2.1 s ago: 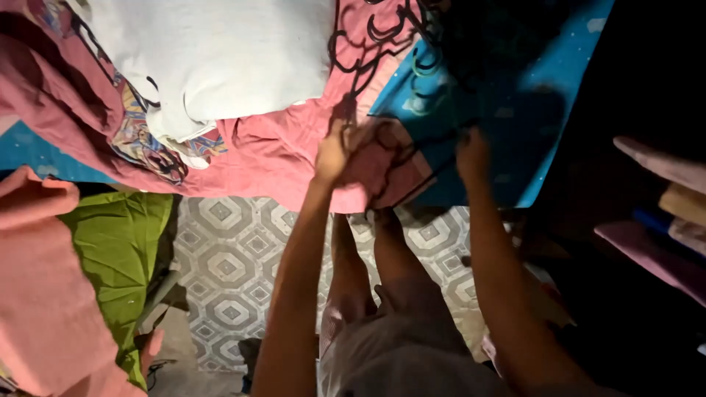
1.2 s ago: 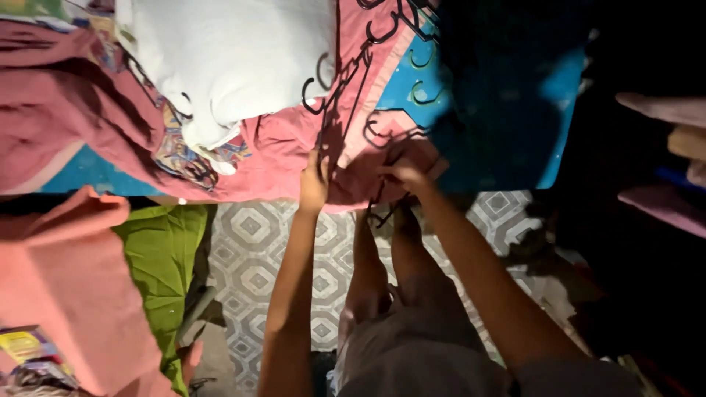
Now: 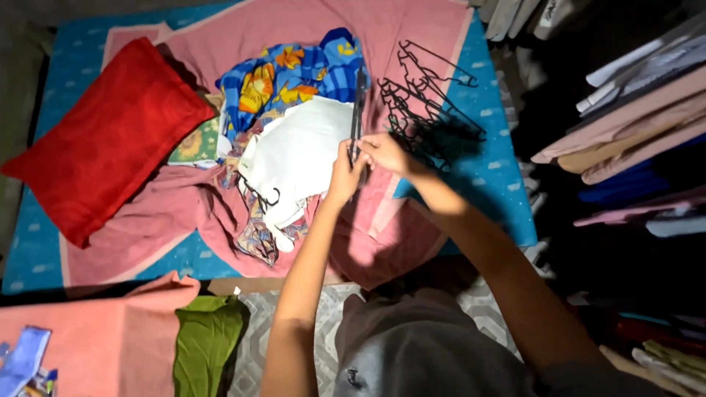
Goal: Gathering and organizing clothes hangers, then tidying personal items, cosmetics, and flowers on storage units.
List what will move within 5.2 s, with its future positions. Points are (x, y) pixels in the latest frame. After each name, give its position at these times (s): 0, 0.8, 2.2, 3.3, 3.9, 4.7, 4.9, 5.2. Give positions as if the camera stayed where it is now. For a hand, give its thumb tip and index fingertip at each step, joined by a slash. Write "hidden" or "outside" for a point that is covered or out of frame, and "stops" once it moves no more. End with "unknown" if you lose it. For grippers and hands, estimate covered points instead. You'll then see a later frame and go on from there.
bunch of black hangers: (357, 127) (267, 179) (234, 293) (188, 221) (261, 184) (382, 170) stops
left hand: (365, 155)/(358, 143) (282, 190)/(282, 190) (243, 297)/(239, 295) (190, 222)/(195, 218) (251, 178)/(260, 175) (382, 178)/(386, 177) (378, 182)/(381, 176) (382, 173)/(383, 180)
right hand: (358, 143)/(358, 154) (257, 184)/(256, 179) (273, 249)/(284, 242) (189, 176)/(190, 185) (273, 198)/(268, 182) (372, 169)/(374, 167) (373, 169)/(372, 158) (388, 155)/(387, 142)

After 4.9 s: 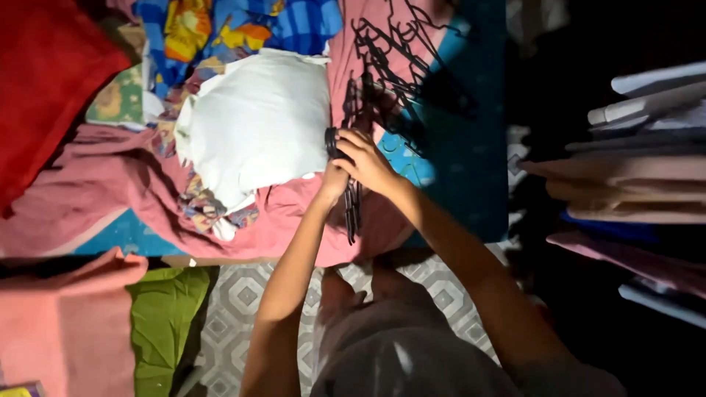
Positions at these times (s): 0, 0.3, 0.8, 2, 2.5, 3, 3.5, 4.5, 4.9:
bunch of black hangers: (351, 157) (351, 142) (357, 104) (350, 126) (347, 128) (391, 141) (539, 259) outside outside
left hand: (348, 160)/(353, 152) (355, 144)/(357, 151) (363, 123)/(363, 120) (346, 115)/(351, 114) (346, 106)/(351, 103) (393, 112)/(401, 107) (564, 245)/(563, 242) outside outside
right hand: (335, 163)/(335, 148) (361, 130)/(361, 113) (437, 50)/(442, 32) (367, 115)/(369, 116) (350, 123)/(358, 116) (377, 100)/(379, 95) (619, 205)/(614, 201) outside outside

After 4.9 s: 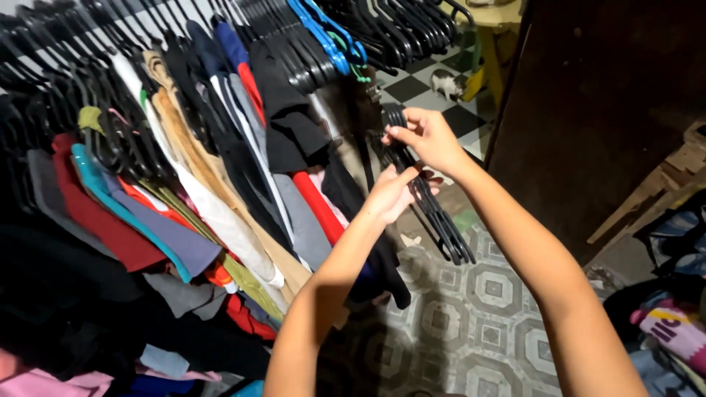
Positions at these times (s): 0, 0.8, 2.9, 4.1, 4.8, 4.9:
bunch of black hangers: (425, 190) (418, 118) (370, 6) (375, 31) (357, 20) (357, 20)
left hand: (418, 166)/(423, 160) (405, 93)/(401, 93) outside (343, 5)/outside (395, 91)/(382, 52) (383, 121)/(370, 81)
right hand: (391, 131)/(388, 131) (381, 46)/(388, 43) outside (376, 23)/outside (382, 43)/(373, 9) (380, 47)/(373, 12)

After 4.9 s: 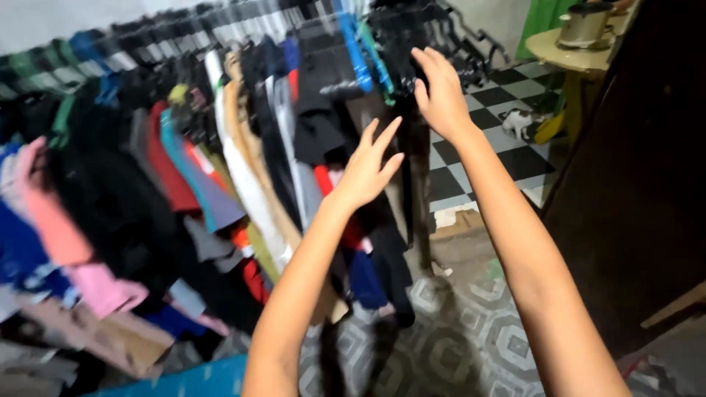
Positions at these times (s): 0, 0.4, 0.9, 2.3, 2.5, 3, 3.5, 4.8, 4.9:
left hand: (401, 156)/(396, 116) (250, 290)/(235, 252) outside outside outside outside outside outside outside
right hand: (416, 86)/(414, 53) (228, 257)/(193, 225) outside outside outside outside outside outside outside

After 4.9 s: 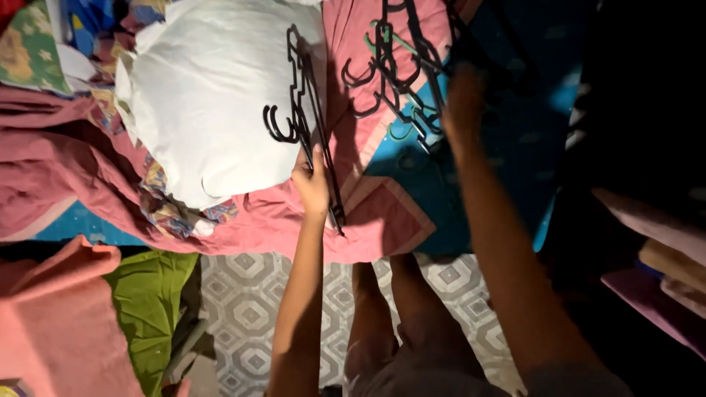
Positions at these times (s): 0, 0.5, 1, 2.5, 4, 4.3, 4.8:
bunch of black hangers: (310, 127) (335, 110) (327, 107) (360, 104) (365, 374) outside outside
left hand: (318, 148)/(325, 152) (338, 141)/(345, 144) (337, 133)/(327, 121) (352, 132)/(356, 136) (377, 267)/(393, 249) (476, 270)/(483, 256) outside
right hand: (452, 92)/(451, 75) (454, 109)/(457, 104) (451, 93)/(446, 92) (502, 137)/(507, 131) (244, 320)/(258, 273) outside outside

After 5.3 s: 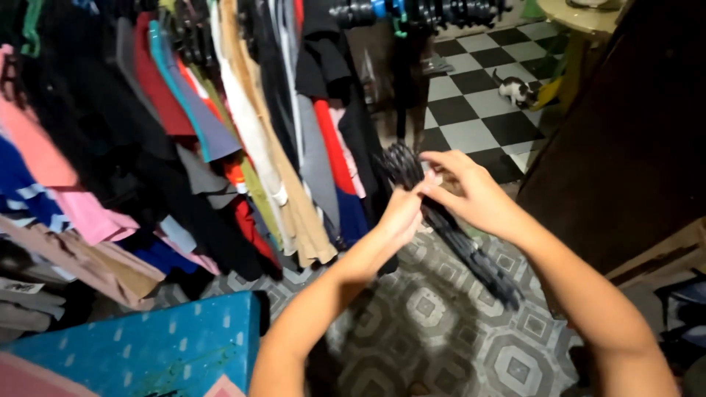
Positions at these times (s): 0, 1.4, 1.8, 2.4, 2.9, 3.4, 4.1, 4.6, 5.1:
bunch of black hangers: (447, 226) (500, 69) (497, 59) (486, 51) (498, 43) outside outside outside outside
group of black, blue and green hangers: (370, 11) outside outside outside outside outside outside stops
left hand: (427, 173)/(433, 172) outside outside outside outside outside outside outside outside
right hand: (420, 197)/(420, 163) (454, 58)/(446, 51) (457, 50)/(451, 41) (444, 48)/(446, 40) (447, 38)/(449, 31) outside outside outside outside

